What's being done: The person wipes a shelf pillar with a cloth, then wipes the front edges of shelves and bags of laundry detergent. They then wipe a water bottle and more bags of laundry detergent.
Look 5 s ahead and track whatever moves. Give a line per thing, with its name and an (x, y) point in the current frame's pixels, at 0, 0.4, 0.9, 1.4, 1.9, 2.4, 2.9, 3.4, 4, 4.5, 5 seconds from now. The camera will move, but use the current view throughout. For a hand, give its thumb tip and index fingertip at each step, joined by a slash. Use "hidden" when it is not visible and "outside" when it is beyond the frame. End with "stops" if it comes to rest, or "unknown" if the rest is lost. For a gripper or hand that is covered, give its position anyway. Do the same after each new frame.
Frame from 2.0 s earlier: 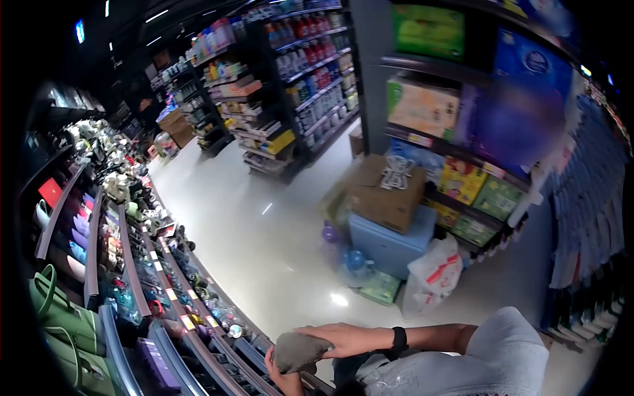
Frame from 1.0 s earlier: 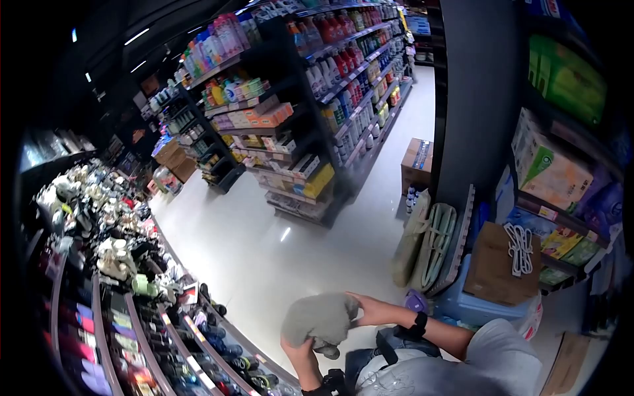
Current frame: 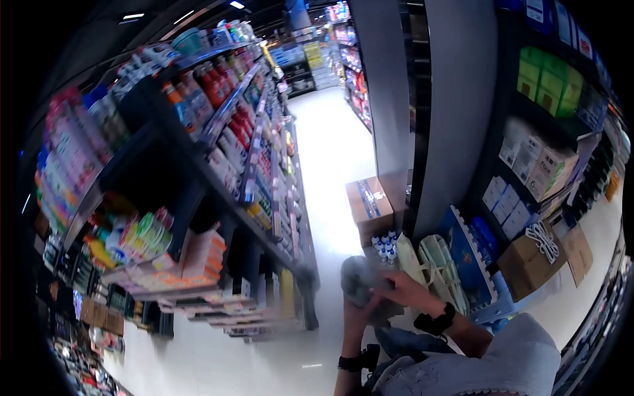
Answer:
gray cleaning cloth: (364, 284) (366, 199) (396, 138) (405, 88) (405, 136) (401, 42) (406, 83) (406, 72) (405, 129) (387, 61) (372, 62)
left hand: (378, 298)/(360, 281) (356, 214)/(348, 203) (377, 143)/(377, 129) (400, 93)/(394, 84) (394, 135)/(397, 128) (395, 54)/(391, 40) (395, 95)/(397, 84) (393, 79)/(393, 68) (394, 124)/(394, 119) (379, 86)/(375, 75) (372, 96)/(362, 89)
right hand: (373, 291)/(371, 279) (388, 190)/(383, 180) (422, 147)/(422, 134) (404, 99)/(425, 92) (409, 145)/(426, 136) (403, 34)/(417, 19) (410, 89)/(414, 70) (412, 77)/(412, 54) (412, 141)/(420, 126) (383, 56)/(387, 43) (359, 58)/(361, 50)

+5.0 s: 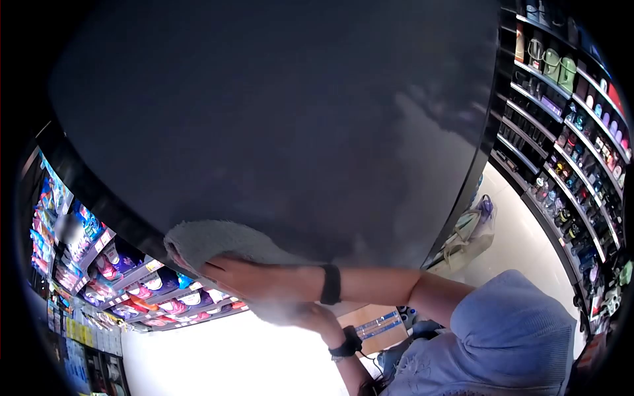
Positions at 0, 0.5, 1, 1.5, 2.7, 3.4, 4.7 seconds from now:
gray cleaning cloth: (226, 247) (380, 146) (408, 240) (299, 265) (408, 249) (303, 301) (316, 308)
left hand: (302, 291)/(264, 311) (345, 236)/(322, 224) (374, 268)/(370, 257) (274, 291)/(252, 288) (392, 280)/(384, 273) (325, 312)/(308, 311) (330, 318)/(318, 318)
right hand: (233, 274)/(201, 252) (435, 104)/(451, 41) (439, 219)/(450, 193) (303, 268)/(283, 247) (418, 238)/(416, 220) (303, 316)/(280, 308) (317, 318)/(297, 318)

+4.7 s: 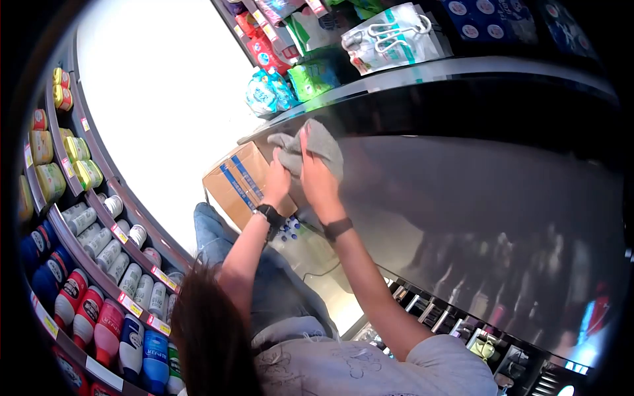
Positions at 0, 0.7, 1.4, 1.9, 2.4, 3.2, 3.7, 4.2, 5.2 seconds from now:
gray cleaning cloth: (309, 148) (523, 278) hidden hidden hidden (567, 347) hidden hidden hidden
left hand: (284, 164)/(280, 146) (514, 261)/(538, 262) unknown
right hand: (306, 162)/(303, 131) (503, 301)/(532, 303) unknown

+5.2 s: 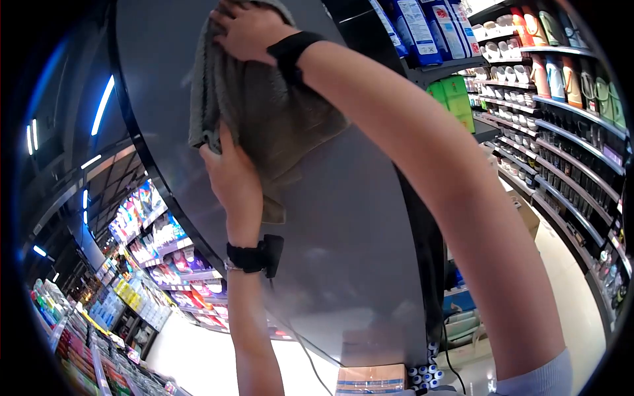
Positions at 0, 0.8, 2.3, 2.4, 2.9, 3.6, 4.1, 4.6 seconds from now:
gray cleaning cloth: (263, 99) (252, 239) (245, 306) (253, 311) (253, 299) (251, 282) (282, 293) (301, 287)
left hand: (234, 146)/(222, 118) (259, 280)/(253, 263) (252, 337)/(249, 323) (261, 342)/(258, 328) (258, 327)/(257, 312) (257, 316)/(256, 306) (273, 309)/(277, 302) (294, 302)/(299, 294)
right hand: (216, 36)/(212, 12) (243, 219)/(223, 198) (233, 290)/(217, 272) (242, 298)/(226, 282) (248, 295)/(234, 277) (235, 287)/(231, 264) (290, 284)/(295, 262) (322, 272)/(330, 249)

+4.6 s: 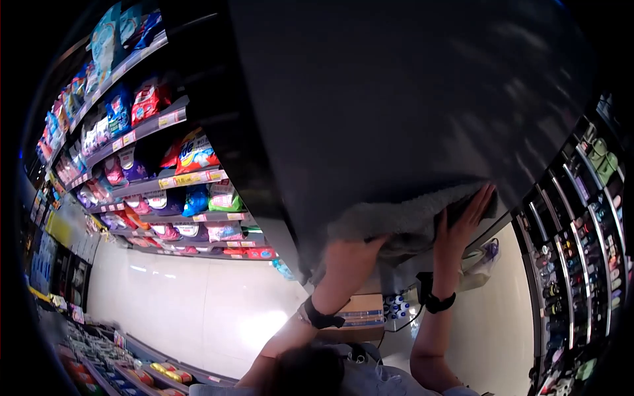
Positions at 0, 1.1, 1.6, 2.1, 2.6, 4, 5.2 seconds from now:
gray cleaning cloth: (401, 223) (294, 218) (355, 249) (345, 221) (345, 243) (302, 269) (310, 287)
left hand: (375, 242)/(384, 232) (233, 231)/(240, 207) (307, 261)/(311, 245) (284, 240)/(285, 222) (308, 256)/(293, 231) (273, 265)/(263, 250) (278, 297)/(285, 288)
right hand: (439, 205)/(485, 184) (320, 216)/(357, 177) (389, 244)/(430, 223) (395, 212)/(443, 182) (395, 216)/(447, 197) (335, 270)/(361, 249) (332, 290)/(330, 284)

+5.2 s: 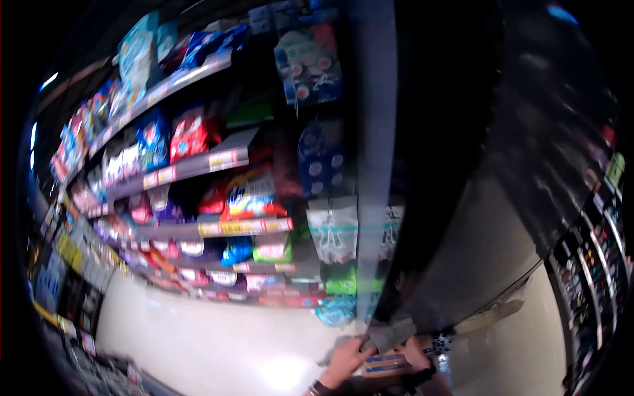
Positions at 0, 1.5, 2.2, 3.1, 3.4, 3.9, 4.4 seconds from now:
gray cleaning cloth: (386, 337) (270, 361) (156, 316) (167, 203) (158, 215) (148, 210) (147, 209)
left hand: (365, 352)/(373, 343) (266, 364)/(265, 356) (146, 320)/(145, 320) (141, 201)/(143, 198) (148, 195)/(148, 191) (140, 203)/(144, 196) (143, 204)/(144, 200)
right hand: (400, 336)/(396, 330) (271, 362)/(293, 323) (160, 322)/(157, 304) (164, 200)/(174, 191) (159, 229)/(157, 224) (150, 221)/(148, 217) (150, 220)/(143, 204)

